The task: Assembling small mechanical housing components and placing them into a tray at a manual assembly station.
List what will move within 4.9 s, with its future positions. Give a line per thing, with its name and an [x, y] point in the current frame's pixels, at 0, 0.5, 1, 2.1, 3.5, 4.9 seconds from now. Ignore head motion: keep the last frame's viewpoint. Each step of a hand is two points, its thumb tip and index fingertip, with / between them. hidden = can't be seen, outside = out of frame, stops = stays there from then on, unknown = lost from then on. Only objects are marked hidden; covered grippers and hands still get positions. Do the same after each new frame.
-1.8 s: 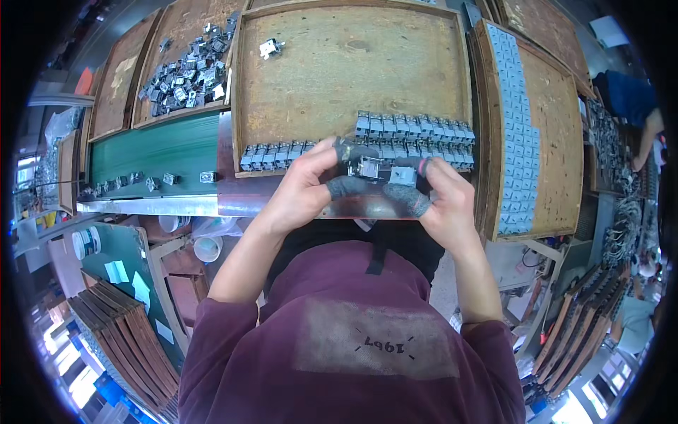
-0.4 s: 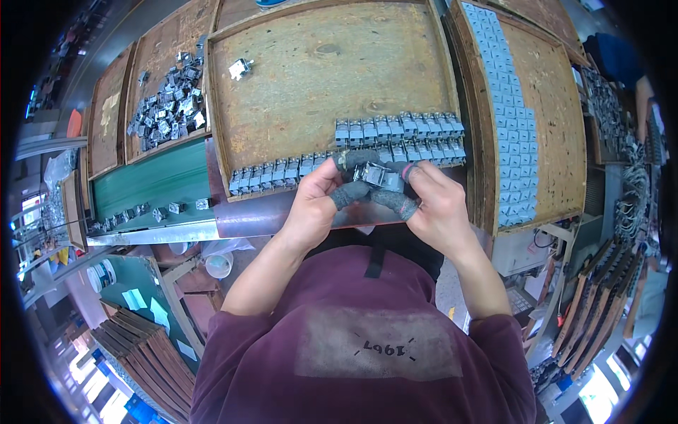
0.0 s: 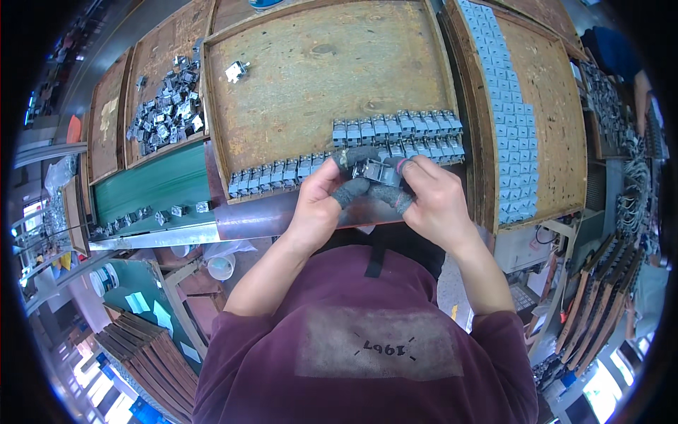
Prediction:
metal latch mechanism: [372, 171] [365, 166] [383, 187] hidden hidden hidden
gray housing cover: [390, 176] [379, 172] [397, 193] hidden hidden hidden
metal latch mechanism: [202, 207] [202, 207] [202, 207] hidden [345, 179] hidden
gray housing cover: hidden hidden hidden [556, 105] [356, 187] hidden
left hand: [367, 189]/[369, 155] [366, 188]/[358, 137] [392, 208]/[392, 163] [210, 188]/[203, 179] [348, 194]/[335, 147] [276, 155]/[273, 129]
right hand: [396, 192]/[400, 172] [382, 185]/[388, 167] [373, 209]/[386, 189] [560, 103]/[557, 92] [363, 198]/[367, 176] [558, 111]/[557, 106]

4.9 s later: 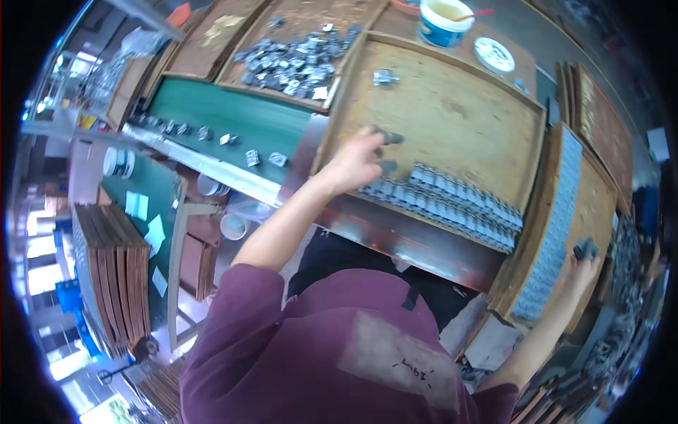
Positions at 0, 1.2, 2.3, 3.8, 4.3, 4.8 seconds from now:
metal latch mechanism: [278, 159] [424, 229] [448, 221] [461, 228] [388, 145] [408, 166]
gray housing cover: [585, 250] [438, 239] [454, 233] [461, 245] [389, 154] [406, 172]
left hand: [376, 166]/[384, 144] [414, 241]/[435, 216] [444, 244]/[459, 202] [456, 262]/[473, 212] [371, 155]/[385, 145] [378, 160]/[393, 137]
right hand: [587, 245]/[588, 241] [434, 245]/[449, 233] [445, 241]/[465, 226] [449, 262]/[466, 244] [561, 253]/[561, 251] [582, 255]/[587, 247]

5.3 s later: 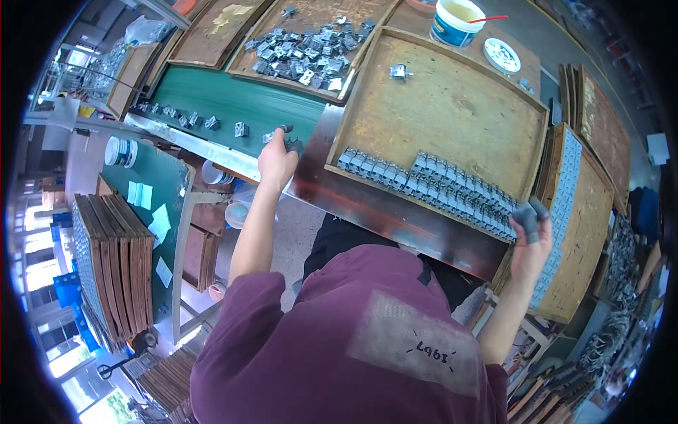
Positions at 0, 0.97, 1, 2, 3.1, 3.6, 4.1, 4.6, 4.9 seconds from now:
metal latch mechanism: [290, 143] [451, 213] [452, 213] [443, 196] [412, 151] stops
gray housing cover: [527, 216] [465, 225] [465, 225] [440, 213] [410, 157] stops
metal latch mechanism: [268, 137] [268, 137] [268, 137] [268, 137] [268, 137] [305, 135] [451, 202] [456, 201] [469, 231]
gray housing cover: hidden hidden hidden hidden [572, 257] [491, 202] [463, 214] [462, 210] [474, 239]
left hand: [287, 150]/[287, 131] [437, 223]/[458, 202] [434, 223]/[458, 203] [432, 213]/[458, 189] [330, 127]/[327, 110] [320, 141]/[311, 123] [429, 216]/[446, 192] [435, 221]/[451, 177] [451, 247]/[471, 206]
right hand: [531, 213]/[535, 198] [466, 236]/[477, 224] [466, 235]/[477, 223] [476, 229]/[487, 216] [580, 260]/[580, 246] [485, 205]/[493, 188] [455, 228]/[467, 212] [452, 223]/[463, 209] [442, 246]/[455, 232]

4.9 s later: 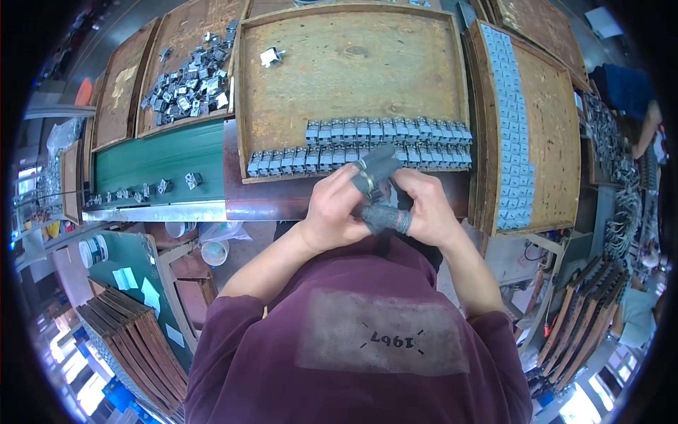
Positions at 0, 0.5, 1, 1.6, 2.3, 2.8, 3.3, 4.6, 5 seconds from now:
metal latch mechanism: [378, 192] [295, 128] [298, 125] [299, 126] [299, 126] [299, 126] hidden hidden hidden
gray housing cover: [391, 197] [312, 140] [299, 134] [299, 133] [299, 133] [299, 133] hidden hidden hidden
metal latch mechanism: [194, 180] [194, 180] [194, 180] [199, 168] [339, 182] [348, 171] [368, 185] [284, 127] [284, 127]
gray housing cover: hidden hidden [535, 165] [487, 141] [371, 182] [368, 177] [374, 194] [283, 135] [283, 135]
metal latch mechanism: [270, 56] [270, 56] [270, 56] [270, 56] [270, 56] [270, 56] [270, 56] [280, 49] [324, 104]
gray housing cover: hidden hidden hidden hidden hidden hidden hidden [551, 176] [454, 155]
left hand: [386, 208]/[384, 157] [304, 147]/[300, 113] [293, 138]/[299, 125] [208, 178]/[202, 168] [343, 195]/[352, 161] [359, 187]/[349, 140] [366, 203]/[375, 165] [268, 65]/[271, 52] [329, 113]/[324, 90]
right hand: [372, 213]/[385, 190] [512, 152]/[513, 147] [531, 160]/[530, 162] [494, 136]/[493, 122] [375, 191]/[383, 171] [363, 186]/[374, 162] [366, 204]/[376, 173] [558, 175]/[555, 165] [453, 149]/[454, 134]

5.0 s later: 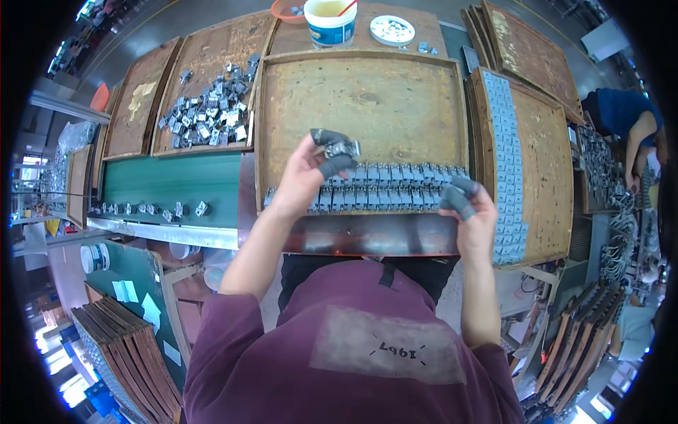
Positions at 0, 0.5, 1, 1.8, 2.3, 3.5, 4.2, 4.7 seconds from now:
metal latch mechanism: [341, 149] [359, 212] [374, 220] [375, 229] [386, 221] [293, 169] stops
gray housing cover: [454, 197] [385, 216] [394, 221] [387, 237] [386, 231] [292, 176] stops
metal latch mechanism: [201, 209] [201, 209] [201, 209] [201, 209] [201, 209] hidden [279, 198] [357, 225]
gray housing cover: hidden hidden hidden hidden hidden [540, 203] [369, 214] [376, 228]
left hand: [345, 158]/[341, 136] [354, 226]/[363, 193] [359, 233]/[379, 201] [384, 249]/[382, 200] [376, 240]/[390, 202] [227, 187]/[218, 175] [283, 205]/[280, 176] [355, 236]/[356, 206]
right hand: [454, 192]/[455, 179] [386, 228]/[398, 207] [397, 233]/[407, 214] [370, 247]/[384, 227] [382, 242]/[397, 223] [546, 201]/[544, 189] [371, 221]/[375, 200] [384, 233]/[388, 214]

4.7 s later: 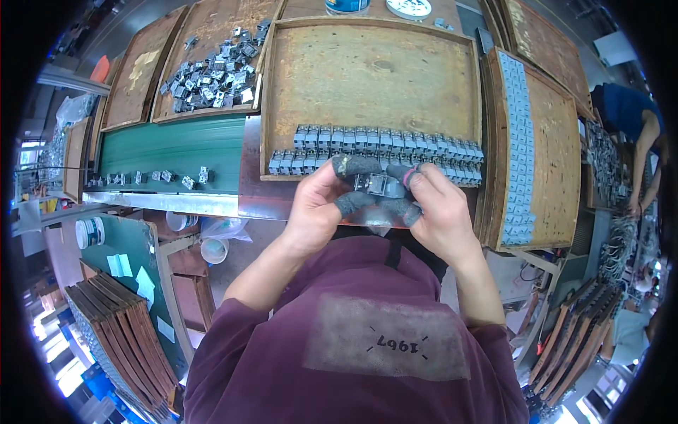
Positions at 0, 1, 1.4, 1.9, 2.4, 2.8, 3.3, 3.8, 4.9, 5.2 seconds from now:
metal latch mechanism: [374, 183] [396, 195] [300, 139] [286, 132] [288, 132] [288, 132] [288, 132] [288, 132] hidden hidden
gray housing cover: [394, 188] [406, 201] [310, 155] [289, 140] [286, 139] [286, 139] [286, 139] [286, 139] hidden hidden
metal latch mechanism: [204, 174] [204, 174] [204, 174] [204, 174] [215, 173] [223, 172] [349, 172] [380, 177] [291, 140] [259, 132]
gray housing cover: hidden hidden hidden [537, 218] [551, 203] [468, 163] [390, 184] [396, 182] [297, 157] [256, 143]
left hand: [368, 199]/[370, 167] [398, 215]/[400, 167] [297, 151]/[290, 119] [275, 146]/[288, 131] [216, 168]/[209, 170] [236, 177]/[231, 159] [349, 188]/[344, 149] [375, 194]/[380, 163] [301, 154]/[293, 122] [246, 143]/[266, 125]
right hand: [398, 198]/[404, 177] [383, 214]/[395, 194] [496, 181]/[502, 175] [534, 211]/[532, 210] [555, 200]/[553, 192] [467, 158]/[467, 147] [393, 194]/[403, 169] [406, 195]/[407, 175] [470, 181]/[473, 167] [535, 215]/[537, 214]

